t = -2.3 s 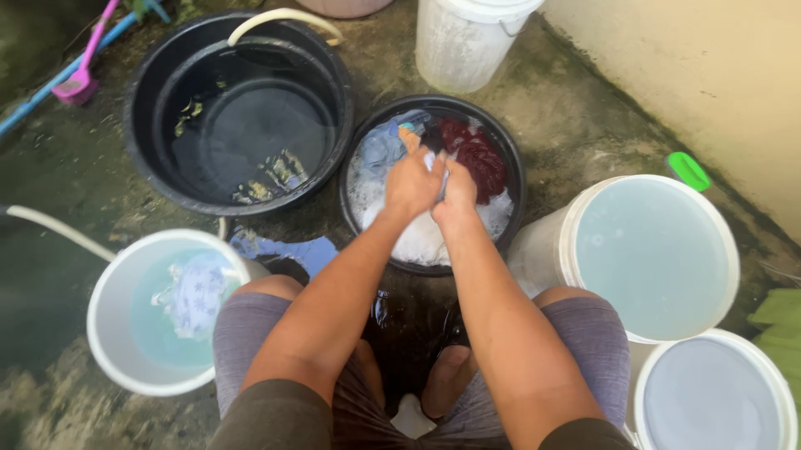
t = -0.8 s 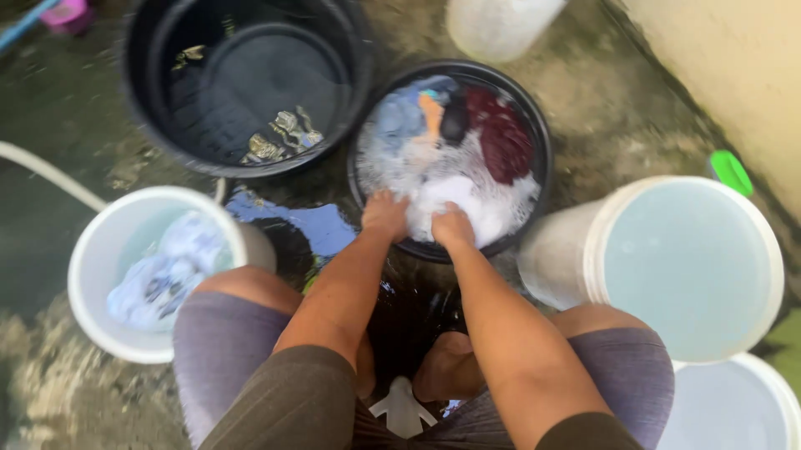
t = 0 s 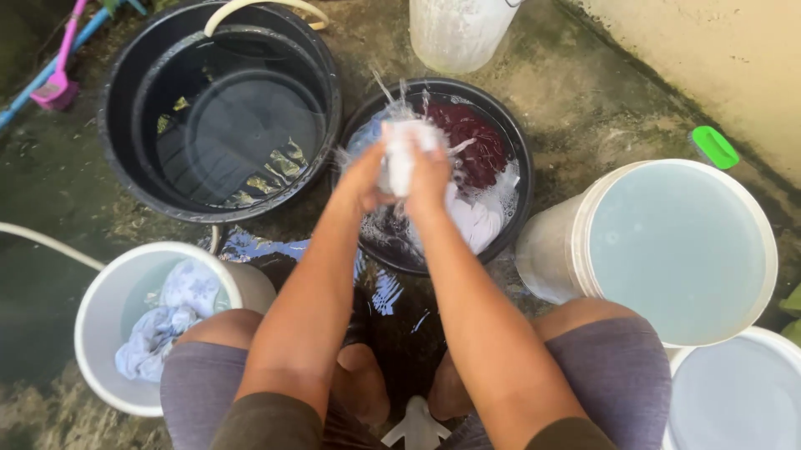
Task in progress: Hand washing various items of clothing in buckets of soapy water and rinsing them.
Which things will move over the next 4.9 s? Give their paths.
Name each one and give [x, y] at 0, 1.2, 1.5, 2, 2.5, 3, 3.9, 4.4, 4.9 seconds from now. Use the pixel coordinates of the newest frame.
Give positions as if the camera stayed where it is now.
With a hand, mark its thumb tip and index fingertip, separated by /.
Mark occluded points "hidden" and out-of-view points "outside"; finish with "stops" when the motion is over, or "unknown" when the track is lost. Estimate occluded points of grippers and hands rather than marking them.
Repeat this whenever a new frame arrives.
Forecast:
small white garment: [404, 155] [381, 182] [408, 179] [434, 215] [435, 177] [420, 183] [444, 188] [387, 192] [446, 189]
left hand: [392, 133]/[401, 141] [403, 150]/[417, 159] [417, 162]/[431, 162] [422, 226]/[417, 198] [413, 135]/[423, 139] [417, 149]/[418, 150] [437, 153]/[439, 149] [425, 168]/[441, 170] [411, 184]/[408, 180]
right hand: [416, 142]/[409, 134] [390, 160]/[385, 162] [408, 163]/[406, 167] [440, 233]/[445, 222] [469, 161]/[454, 157] [421, 162]/[420, 161] [473, 195]/[467, 201] [390, 184]/[397, 176] [462, 196]/[476, 190]

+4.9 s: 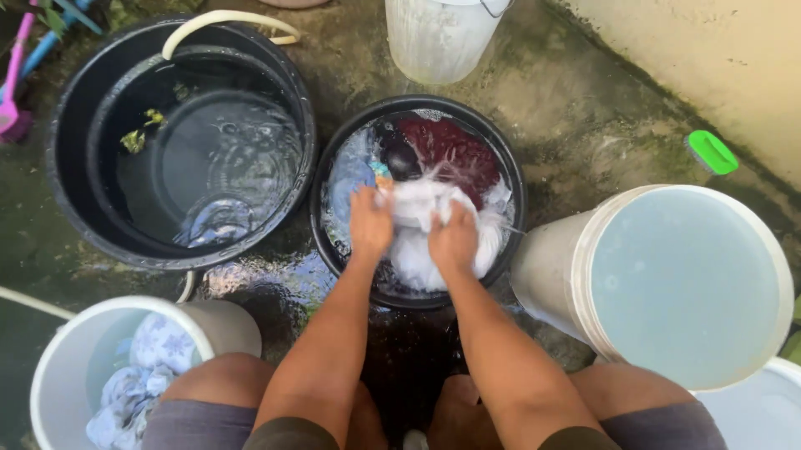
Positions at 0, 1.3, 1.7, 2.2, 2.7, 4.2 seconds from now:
small white garment: [419, 204] [429, 205] [386, 186] [410, 175] [228, 263] [128, 393]
large white garment: [432, 256] [432, 256] [432, 256] [432, 256] [432, 256] [422, 232]
left hand: [384, 201]/[381, 197] [410, 174]/[435, 180] [375, 160]/[398, 164] [415, 183]/[407, 180] [194, 246]/[183, 253] [395, 268]/[391, 249]
right hand: [435, 210]/[448, 203] [461, 185]/[422, 184] [357, 202]/[374, 201] [424, 173]/[426, 180] [197, 242]/[198, 250] [424, 261]/[425, 249]

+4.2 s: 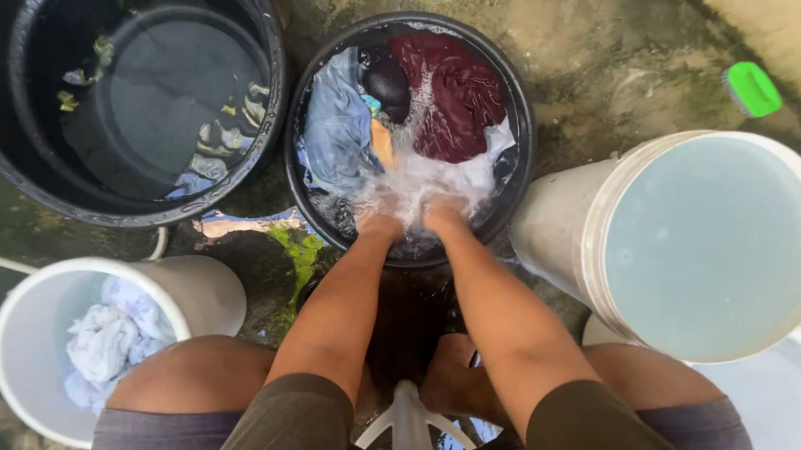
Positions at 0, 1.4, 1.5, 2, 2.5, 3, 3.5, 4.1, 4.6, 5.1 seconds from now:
large white garment: [428, 183] [428, 177] [424, 176] [436, 189] [395, 268] [422, 224] [421, 180] [428, 272] outside hidden
left hand: [396, 219]/[392, 198] [416, 212]/[378, 157] [409, 216]/[380, 176] [409, 186]/[401, 164] [379, 168]/[398, 180] [411, 203]/[368, 172] [402, 216]/[392, 196] [376, 33]/[371, 46] unknown
right hand: [428, 211]/[430, 197] [418, 196]/[443, 174] [421, 205]/[441, 183] [450, 202]/[442, 208] [410, 185]/[397, 179] [487, 181]/[507, 173] [423, 214]/[431, 211] [482, 144]/[492, 148] [483, 173]/[507, 148] unknown

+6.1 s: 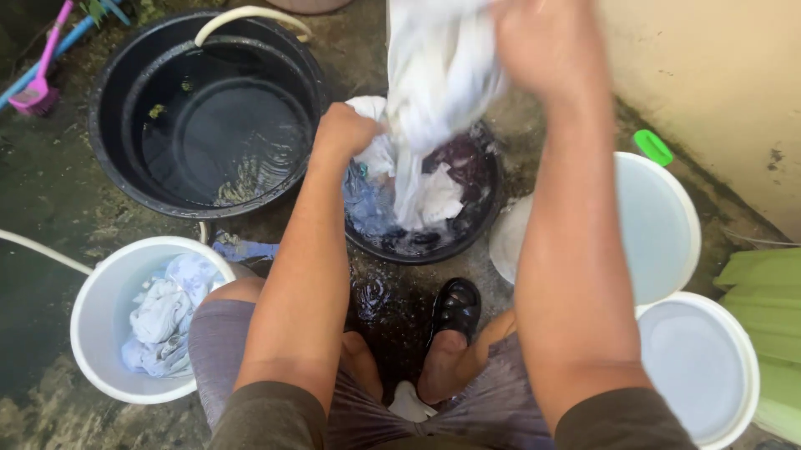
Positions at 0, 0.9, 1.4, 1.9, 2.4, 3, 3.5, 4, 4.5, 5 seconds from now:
large white garment: [428, 87] [400, 178] [457, 83] [453, 60] [405, 175] [424, 170] [438, 143] [461, 96] [404, 164] [415, 140]
left hand: [384, 127]/[360, 123] [415, 199]/[405, 173] unknown

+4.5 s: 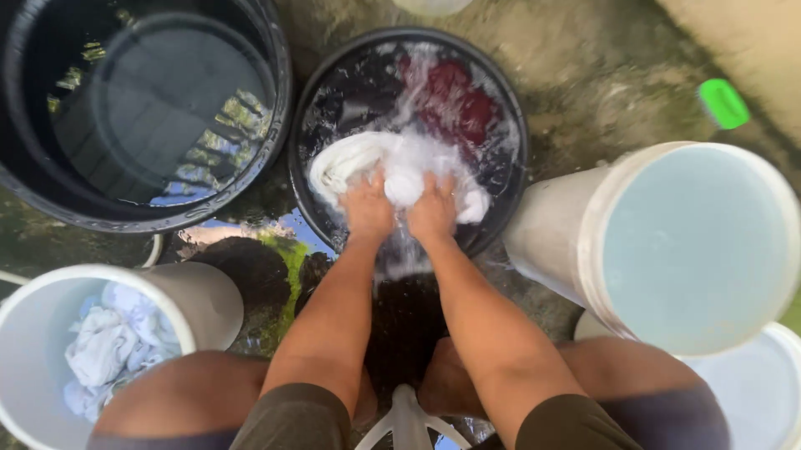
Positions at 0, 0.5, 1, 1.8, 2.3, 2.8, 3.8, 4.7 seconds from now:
large white garment: [400, 175] [414, 153] hidden [401, 140] [396, 146] [431, 43] [409, 101] [460, 172]
left hand: [390, 204]/[380, 165] [389, 151]/[396, 135] unknown
right hand: [413, 212]/[428, 175] [439, 147]/[435, 141] unknown

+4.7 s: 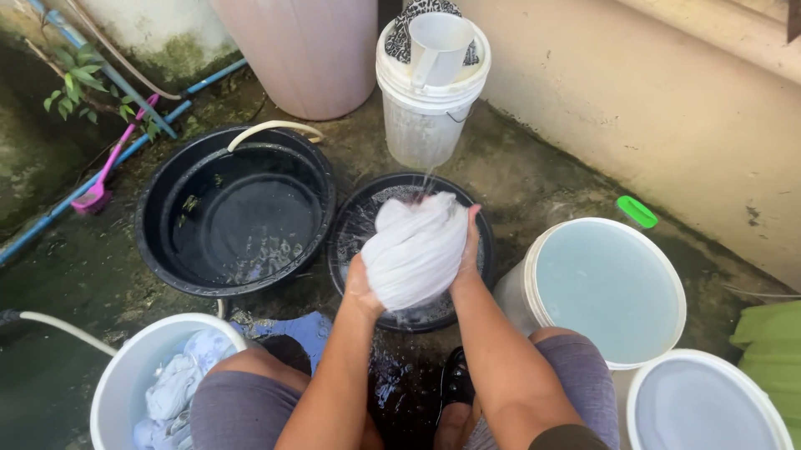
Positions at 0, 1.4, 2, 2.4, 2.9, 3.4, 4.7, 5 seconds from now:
large white garment: [414, 250] [403, 242] [420, 235] [405, 242] [414, 242] [423, 294] [147, 370] [148, 425]
left hand: [382, 240]/[404, 233] [382, 212]/[381, 205] [409, 218]/[397, 211] [388, 224]/[380, 210] [412, 232]/[397, 226] [444, 308]/[436, 296] [64, 385]/[91, 382] [122, 424]/[78, 426]
right hand: [481, 206]/[426, 201] [437, 208]/[402, 215] [426, 206]/[415, 212] [441, 201]/[396, 214] [415, 208]/[403, 219] [401, 288]/[405, 287] [139, 317]/[182, 318] [152, 396]/[181, 382]

